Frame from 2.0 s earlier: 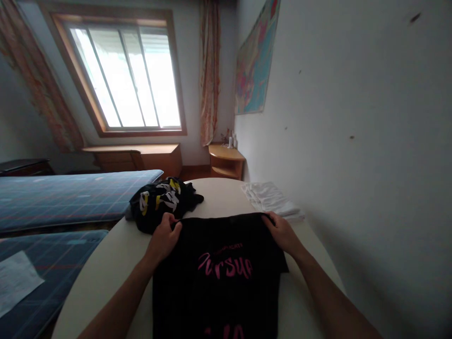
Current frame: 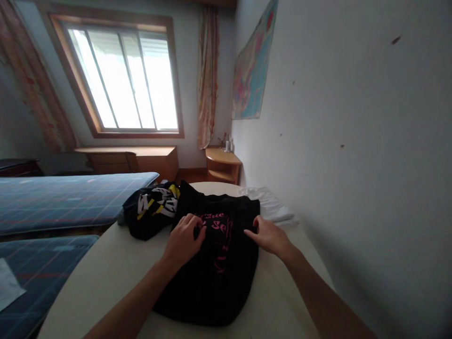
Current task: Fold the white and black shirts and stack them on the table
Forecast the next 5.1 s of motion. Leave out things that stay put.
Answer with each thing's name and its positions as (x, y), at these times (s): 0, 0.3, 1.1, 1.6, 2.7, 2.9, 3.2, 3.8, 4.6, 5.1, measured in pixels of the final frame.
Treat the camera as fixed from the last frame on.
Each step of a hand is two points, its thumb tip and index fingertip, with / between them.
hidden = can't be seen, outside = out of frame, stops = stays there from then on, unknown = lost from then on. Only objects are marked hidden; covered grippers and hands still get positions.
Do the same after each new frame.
black T-shirt with pink lettering: (215, 254) (213, 255) (209, 243) (213, 245) (223, 241) (223, 241) (224, 242) (221, 236) (221, 235) (223, 240)
left hand: (204, 227)/(203, 228) (199, 249)/(205, 242) (181, 231)/(182, 219) (190, 244)/(197, 242) (197, 255)/(202, 247) (198, 258)/(201, 249) (198, 253)/(198, 250) (202, 267)/(200, 255) (194, 270)/(207, 261) (200, 286)/(212, 271)

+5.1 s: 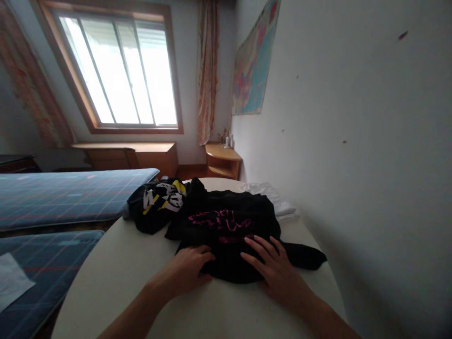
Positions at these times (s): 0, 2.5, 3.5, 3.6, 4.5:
black T-shirt with pink lettering: (229, 233) (222, 265) (218, 263) (217, 262) (217, 252)
left hand: (208, 276)/(218, 262) (184, 210)/(180, 208) (176, 200)/(168, 196) (177, 200)/(173, 199) (181, 188)/(178, 176)

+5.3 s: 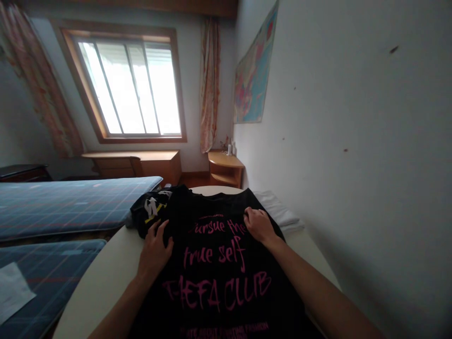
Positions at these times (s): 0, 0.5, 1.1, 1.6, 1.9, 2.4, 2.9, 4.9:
left hand: (170, 235)/(168, 221) (170, 237)/(168, 222) (170, 237)/(168, 222) (170, 237)/(168, 222) (170, 237)/(168, 221) (167, 236)/(165, 221) (149, 243)/(147, 236) (155, 246)/(148, 238)
right hand: (245, 216)/(245, 212) (260, 209)/(255, 206) (255, 221)/(245, 212) (243, 217)/(244, 212) (244, 225)/(242, 217) (241, 220)/(242, 218) (280, 229)/(285, 237) (290, 231)/(286, 223)

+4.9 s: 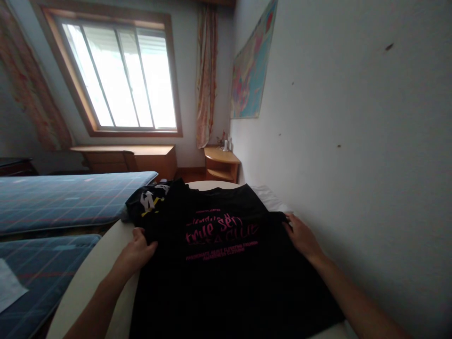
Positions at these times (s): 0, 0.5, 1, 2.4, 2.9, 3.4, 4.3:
black T-shirt with pink lettering: (222, 258) (220, 259) (222, 246) (220, 264) (217, 267) stops
left hand: (152, 239)/(145, 232) (152, 227)/(153, 219) (164, 230)/(163, 228) (186, 307)/(196, 303) (215, 325)/(237, 305) outside/(295, 327) outside
right hand: (284, 223)/(281, 216) (209, 335)/(209, 313) (224, 255)/(220, 256) unknown

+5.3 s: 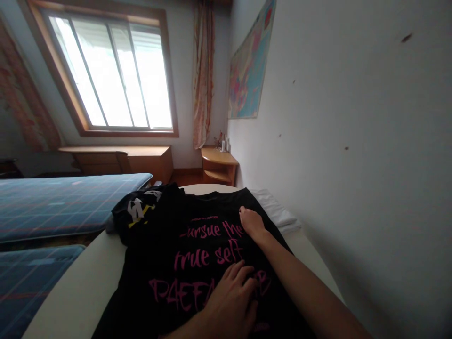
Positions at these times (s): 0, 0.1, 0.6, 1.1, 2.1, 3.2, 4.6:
left hand: (254, 305)/(260, 286) (255, 305)/(261, 286) (257, 309)/(260, 287) (257, 309)/(257, 286) (251, 302)/(261, 278) (167, 198)/(162, 192) (166, 186)/(167, 187)
right hand: (241, 212)/(240, 213) (241, 215)/(240, 212) (231, 210)/(236, 214) (240, 199)/(241, 194) (251, 196)/(249, 188) (252, 210)/(256, 203) (257, 210)/(259, 201)

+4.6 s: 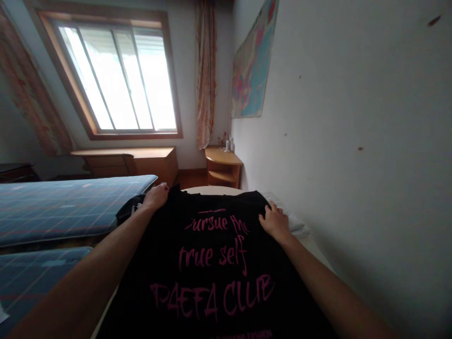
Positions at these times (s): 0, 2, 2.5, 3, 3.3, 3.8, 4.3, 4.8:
black T-shirt with pink lettering: (214, 277) (214, 299) (217, 294) (213, 288) (213, 278) (211, 272) (212, 276) (212, 277)
left hand: (169, 191)/(170, 191) (165, 242)/(165, 234) (217, 263)/(217, 242) unknown

